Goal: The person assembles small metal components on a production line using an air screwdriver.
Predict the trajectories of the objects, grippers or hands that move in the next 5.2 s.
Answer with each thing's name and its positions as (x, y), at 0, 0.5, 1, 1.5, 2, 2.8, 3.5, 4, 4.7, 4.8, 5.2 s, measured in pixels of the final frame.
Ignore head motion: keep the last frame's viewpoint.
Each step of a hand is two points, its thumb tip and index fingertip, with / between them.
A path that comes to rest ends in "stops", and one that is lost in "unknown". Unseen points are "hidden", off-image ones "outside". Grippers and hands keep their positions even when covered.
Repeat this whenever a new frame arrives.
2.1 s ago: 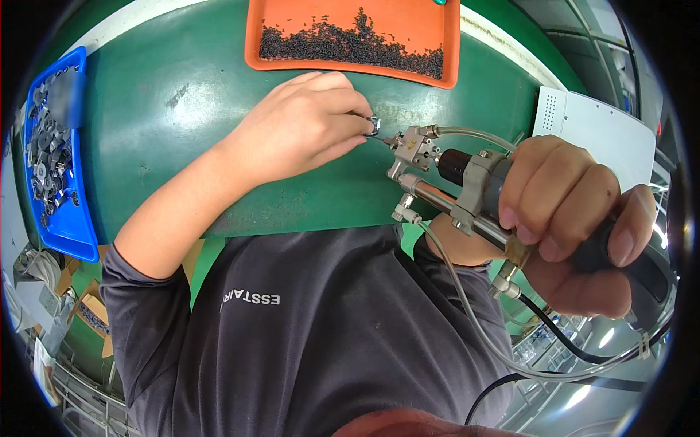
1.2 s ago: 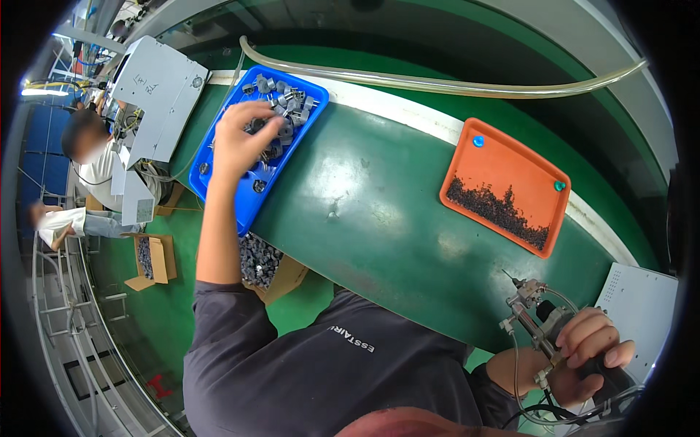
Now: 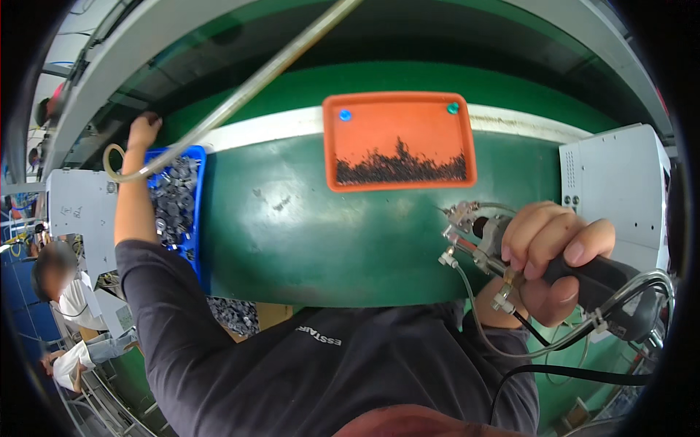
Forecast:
air screwdriver with screw feeder: (514, 243) (520, 236) (499, 247) (485, 241) (485, 242) (520, 250) (473, 251) (473, 252) (435, 253) (472, 267) (521, 258)
small round metal component: hidden (387, 222) (415, 222) (416, 222) (416, 222) (414, 222) (416, 221) (416, 221) (411, 219) (424, 224) (207, 166)
left hand: (158, 120)/(156, 115) (378, 225)/(384, 209) (403, 235)/(406, 222) (409, 232)/(409, 222) (407, 233)/(409, 222) (403, 232)/(409, 224) (404, 231)/(409, 222) (405, 231)/(408, 222) (403, 234)/(401, 228) (408, 237)/(406, 231) (213, 177)/(208, 173)
right hand: (551, 298)/(572, 246) (607, 316)/(600, 247) (578, 339)/(573, 268) (569, 340)/(553, 270) (574, 328)/(555, 263) (618, 317)/(597, 259) (556, 345)/(540, 276) (555, 345)/(540, 279) (502, 315)/(503, 257) (520, 319)/(531, 262) (580, 325)/(586, 270)

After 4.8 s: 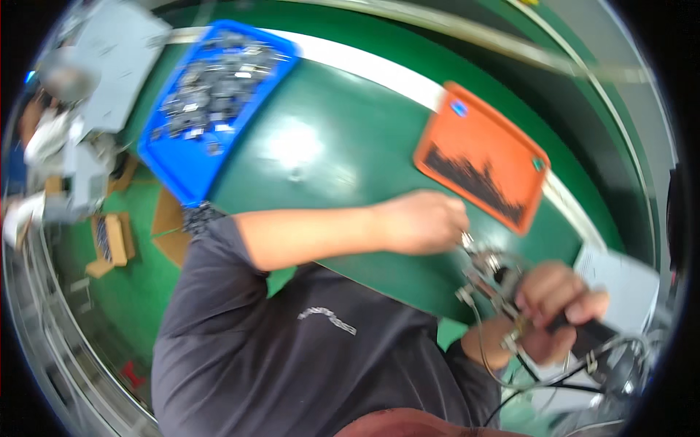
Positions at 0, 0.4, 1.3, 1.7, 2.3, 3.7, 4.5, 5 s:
air screwdriver with screw feeder: (534, 299) (557, 307) (564, 288) (552, 296) (542, 285) (546, 297) (536, 307) (551, 298)
small round metal component: (465, 239) (286, 75) hidden hidden hidden hidden hidden hidden
small round metal component: hidden hidden outside (461, 238) (464, 238) (464, 237) (464, 233) (461, 232)
left hand: (445, 244)/(446, 238) (286, 90)/(283, 83) (295, 10)/(295, 4) (447, 244)/(452, 235) (447, 244)/(457, 237) (448, 244)/(458, 236) (451, 247)/(456, 238) (456, 207)/(471, 200)
right hand: (559, 350)/(573, 312) (579, 371)/(594, 334) (588, 380)/(612, 329) (582, 385)/(603, 329) (575, 375)/(591, 318) (593, 375)/(603, 323) (563, 408)/(585, 356) (584, 391)/(598, 343)

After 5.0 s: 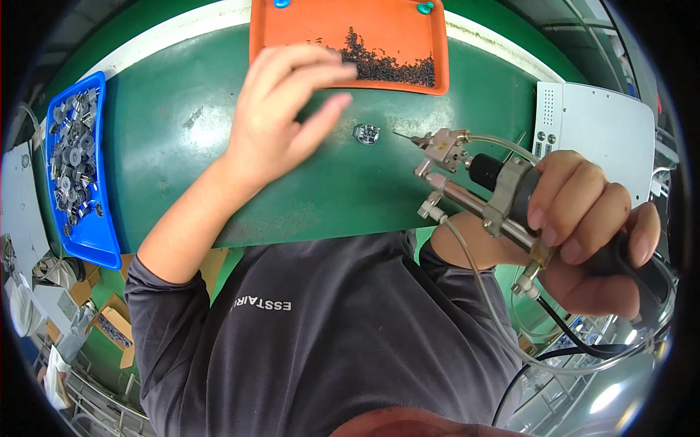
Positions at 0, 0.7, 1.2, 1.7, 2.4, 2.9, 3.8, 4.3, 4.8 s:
air screwdriver with screw feeder: (534, 193) (550, 193) (511, 218) (548, 192) (539, 195) (495, 188) (485, 224) (557, 223) (546, 194)
small round metal component: (366, 134) (376, 141) (376, 141) (377, 140) (379, 140) (378, 137) (383, 140) (69, 124) hidden
left hand: (348, 107)/(359, 88) (362, 154)/(365, 142) (375, 158)/(386, 142) (358, 133)/(368, 113) (359, 155)/(367, 142) (361, 151)/(370, 136) (367, 155)/(364, 148) (71, 130)/(69, 120) (81, 57)/(82, 53)
right hand: (617, 343)/(635, 275) (642, 307)/(655, 236) (603, 372)/(636, 300) (632, 320)/(648, 248) (627, 324)/(642, 250) (593, 365)/(612, 258) (534, 310)/(563, 218) (611, 296)/(621, 239) (607, 269)/(607, 210)

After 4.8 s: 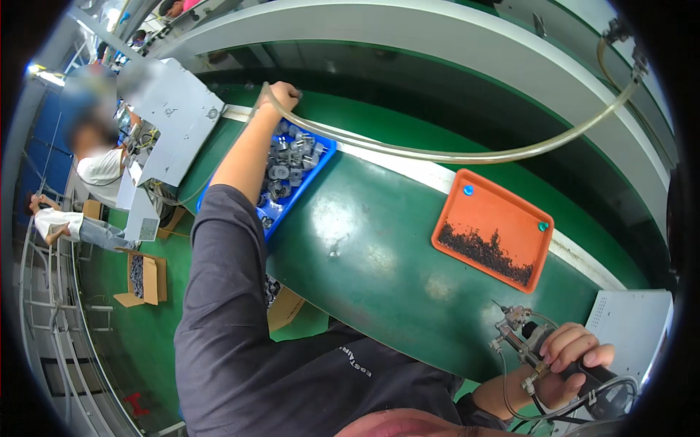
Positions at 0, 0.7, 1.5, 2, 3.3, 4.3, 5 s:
air screwdriver with screw feeder: (553, 347) (561, 355) (538, 341) (534, 336) (551, 357) (529, 342) (515, 328)
small round metal component: hidden (464, 273) (478, 307) (478, 307) (477, 308) (479, 307) (477, 301)
left hand: (299, 98)/(300, 95) (451, 269)/(456, 261) (468, 315)/(473, 306) stops
right hand: (578, 385)/(587, 358) (588, 414)/(610, 367) (574, 414)/(590, 357) (560, 421)/(566, 362) (594, 411)/(598, 368) (566, 416)/(576, 362) (545, 372)/(557, 339)

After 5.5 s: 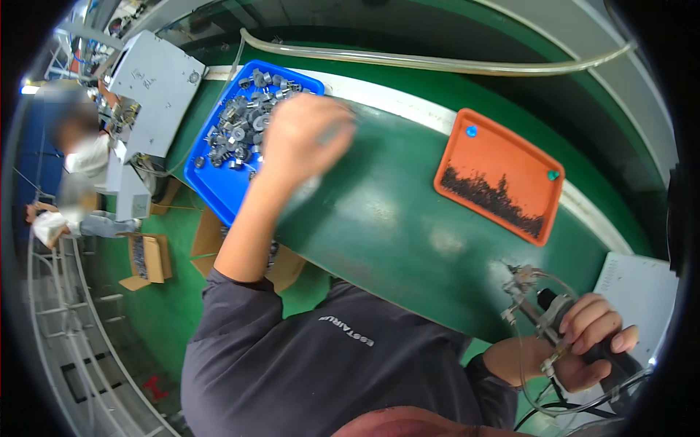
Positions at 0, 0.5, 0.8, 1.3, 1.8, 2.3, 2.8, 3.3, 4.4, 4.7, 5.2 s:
air screwdriver with screw feeder: (572, 320) (564, 309) (570, 309) (572, 308) (554, 301) (546, 294) (577, 332) (559, 305) (539, 300) (539, 305) (527, 292)
small round metal component: (351, 116) (270, 45) hidden hidden hidden hidden hidden hidden hidden hidden hidden
small round metal component: hidden hidden hidden (465, 205) (482, 261) (480, 257) (484, 258) (482, 257) (483, 257) (483, 259) (480, 252)
left hand: (344, 132)/(343, 125) (271, 48)/(273, 42) (279, 49)/(278, 45) (442, 206)/(453, 199) (469, 268)/(477, 259) (469, 266)/(474, 258) (472, 269)/(476, 262) (469, 262)/(478, 254) (470, 263)/(477, 254) (470, 263)/(476, 255) (468, 257)/(473, 252)
right hand: (596, 383)/(616, 343) (586, 364)/(602, 329) (587, 371)/(604, 333) (597, 393)/(625, 333) (585, 396)/(606, 331) (580, 380)/(592, 330) (602, 397)/(622, 355) (603, 385)/(612, 330) (575, 378)/(590, 318) (564, 393)/(582, 342) (541, 371)/(563, 329)

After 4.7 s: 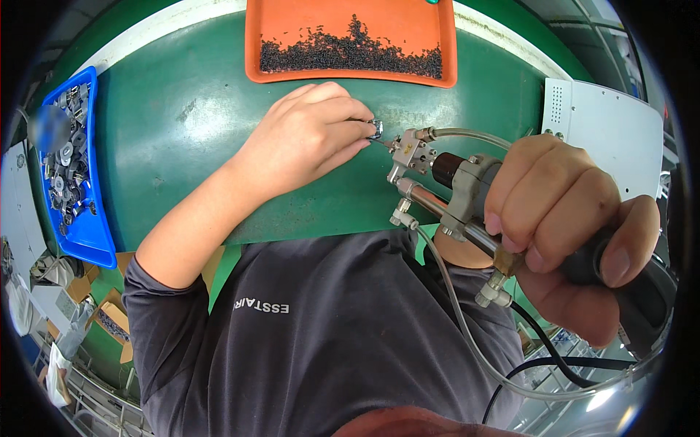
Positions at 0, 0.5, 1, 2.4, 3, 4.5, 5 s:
air screwdriver with screw feeder: (494, 194) (466, 198) (560, 221) (560, 198) (530, 184) (539, 189) (499, 193)
small round metal component: (375, 130) (366, 124) (94, 92) hidden hidden hidden hidden
small round metal component: hidden hidden hidden (283, 85) (377, 131) stops
left hand: (359, 143)/(363, 130) (353, 137)/(355, 128) (101, 116)/(93, 109) (266, 92)/(258, 77) (362, 146)/(365, 133) stops
right hand: (579, 354)/(600, 265) (537, 376)/(572, 269) (606, 327)/(635, 264) (625, 328)/(658, 257) (610, 328)/(629, 238) (635, 315)/(654, 238) (589, 372)/(608, 277)

